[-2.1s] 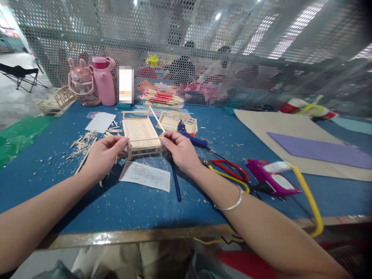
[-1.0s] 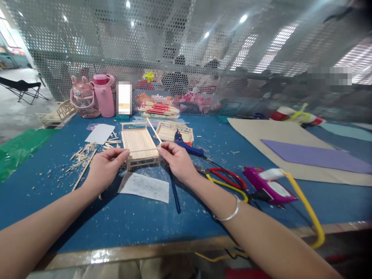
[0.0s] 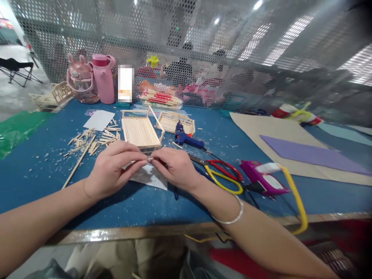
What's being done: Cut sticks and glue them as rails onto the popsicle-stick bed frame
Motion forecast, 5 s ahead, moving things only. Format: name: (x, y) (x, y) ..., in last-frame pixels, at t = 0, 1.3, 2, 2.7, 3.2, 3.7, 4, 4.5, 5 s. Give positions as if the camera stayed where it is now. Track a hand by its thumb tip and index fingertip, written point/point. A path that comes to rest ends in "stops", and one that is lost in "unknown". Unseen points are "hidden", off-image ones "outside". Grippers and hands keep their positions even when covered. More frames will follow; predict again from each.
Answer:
thin wooden rail stick: (149, 158) (154, 163) (156, 161) (156, 165) (155, 163) (155, 165) (155, 164) (181, 143) (188, 139)
gray-white sandpaper strip: (148, 177) (147, 181) (147, 179) (145, 179) (146, 179) (145, 179) (145, 178) (146, 176) (147, 163)
left hand: (142, 162)/(145, 158) (141, 173)/(143, 174) (141, 173)/(145, 174) (141, 172)/(143, 174) (141, 173)/(143, 175) (141, 172)/(144, 174) (143, 175)/(145, 172) (141, 173)/(145, 167) (138, 161)/(137, 163)
right hand: (150, 159)/(150, 162) (145, 168)/(149, 178) (146, 166)/(149, 177) (145, 170)/(148, 181) (145, 171)/(151, 182) (145, 171)/(151, 182) (147, 169)/(152, 180) (173, 142)/(170, 150) (180, 136)/(176, 145)

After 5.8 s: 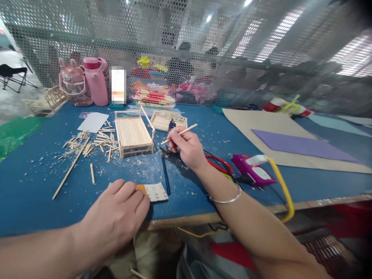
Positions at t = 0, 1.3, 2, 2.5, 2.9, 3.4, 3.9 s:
thin wooden rail stick: (179, 134) (178, 137) (158, 156) (142, 163) (141, 167) (141, 167) (144, 170)
gray-white sandpaper strip: (149, 192) (150, 159) (142, 171) (130, 171) stops
left hand: (137, 199)/(142, 200) (131, 164)/(145, 159) (131, 172)/(136, 175) (124, 172)/(130, 177) (122, 172)/(129, 174) stops
right hand: (171, 132)/(169, 140) (169, 135)/(166, 144) (148, 160)/(151, 170) (134, 166)/(136, 175) (134, 170)/(134, 178) (135, 169)/(137, 179) (137, 173)/(140, 181)

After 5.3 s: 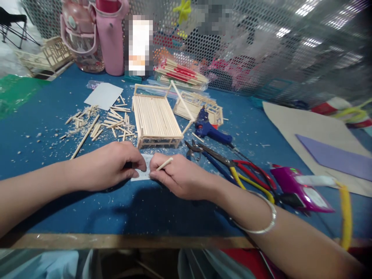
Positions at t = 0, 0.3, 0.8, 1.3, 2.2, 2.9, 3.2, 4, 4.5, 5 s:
thin wooden rail stick: (161, 167) (163, 163) (168, 162) (160, 167) (167, 157) (167, 121) (165, 115) (166, 126) stops
gray-white sandpaper strip: (146, 169) (148, 168) (150, 167) (144, 169) (157, 165) stops
left hand: (137, 170)/(142, 173) (137, 171)/(143, 173) (138, 170)/(144, 173) (138, 170)/(143, 173) (154, 181)/(154, 183) (143, 123)/(148, 122) (139, 118)/(143, 116) (143, 125)/(145, 125) stops
right hand: (149, 172)/(154, 181) (152, 171)/(158, 181) (155, 170)/(161, 179) (153, 169)/(155, 181) (160, 161)/(160, 165) (210, 123)/(213, 108) (208, 116)/(198, 115) (192, 124)/(182, 125) (190, 126)/(179, 126) (185, 126)/(181, 129)

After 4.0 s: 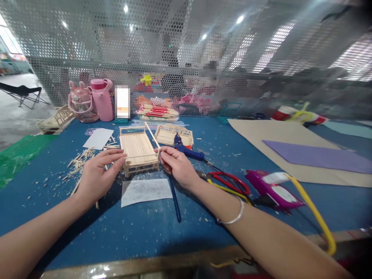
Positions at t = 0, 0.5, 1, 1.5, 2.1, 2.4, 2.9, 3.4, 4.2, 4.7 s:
thin wooden rail stick: (142, 156) (142, 155) (142, 156) (142, 156) (143, 157) (142, 156) (142, 157) (141, 157) (141, 157) (157, 180)
left hand: (125, 158)/(127, 157) (124, 158)/(127, 157) (123, 158)/(127, 158) (120, 162)/(127, 158) (125, 161)/(128, 160) (125, 161)/(127, 160) (125, 160)/(127, 160) (125, 160)/(128, 159) (126, 157)/(127, 159) (125, 169)/(130, 171)
right hand: (159, 152)/(155, 153) (159, 153)/(153, 154) (155, 154)/(155, 156) (155, 153)/(155, 156) (156, 156)/(156, 156) (156, 155)/(157, 156) (155, 153)/(156, 155) (153, 156)/(152, 154) (152, 155)/(152, 156) (142, 197)/(146, 176)

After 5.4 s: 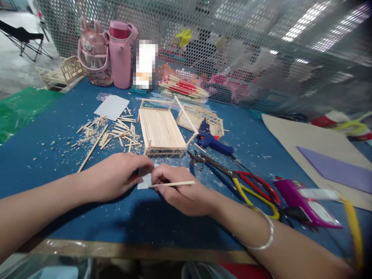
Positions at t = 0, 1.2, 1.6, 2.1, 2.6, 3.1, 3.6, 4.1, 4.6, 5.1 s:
thin wooden rail stick: (171, 184) (165, 176) (163, 178) (161, 172) (161, 173) (165, 173) (163, 170) (163, 171) (165, 172) (163, 181)
right hand: (160, 185)/(155, 191) (151, 183)/(153, 196) (151, 183)/(152, 195) (148, 180)/(153, 183) (151, 177)/(153, 185) (152, 178)/(158, 188) (151, 174)/(155, 183) (152, 175)/(157, 184) (152, 178)/(156, 186) (151, 181)/(152, 189)

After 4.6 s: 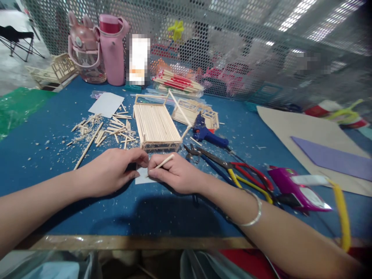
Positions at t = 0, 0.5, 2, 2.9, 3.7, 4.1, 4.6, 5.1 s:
thin wooden rail stick: (160, 165) (159, 173) (149, 170) (149, 162) (148, 162) (148, 164) (153, 156) (166, 155)
left hand: (138, 170)/(145, 165) (135, 170)/(146, 164) (138, 177)/(147, 151) (136, 177)/(142, 164) (136, 177)/(140, 165) (136, 177)/(141, 164) (143, 180)/(141, 164) (147, 164)/(144, 170)
right hand: (148, 171)/(152, 179) (147, 174)/(149, 182) (138, 171)/(138, 176) (137, 170)/(137, 177) (138, 171)/(138, 178) (137, 173)/(138, 181) (140, 164)/(143, 173) (148, 163)/(145, 164)

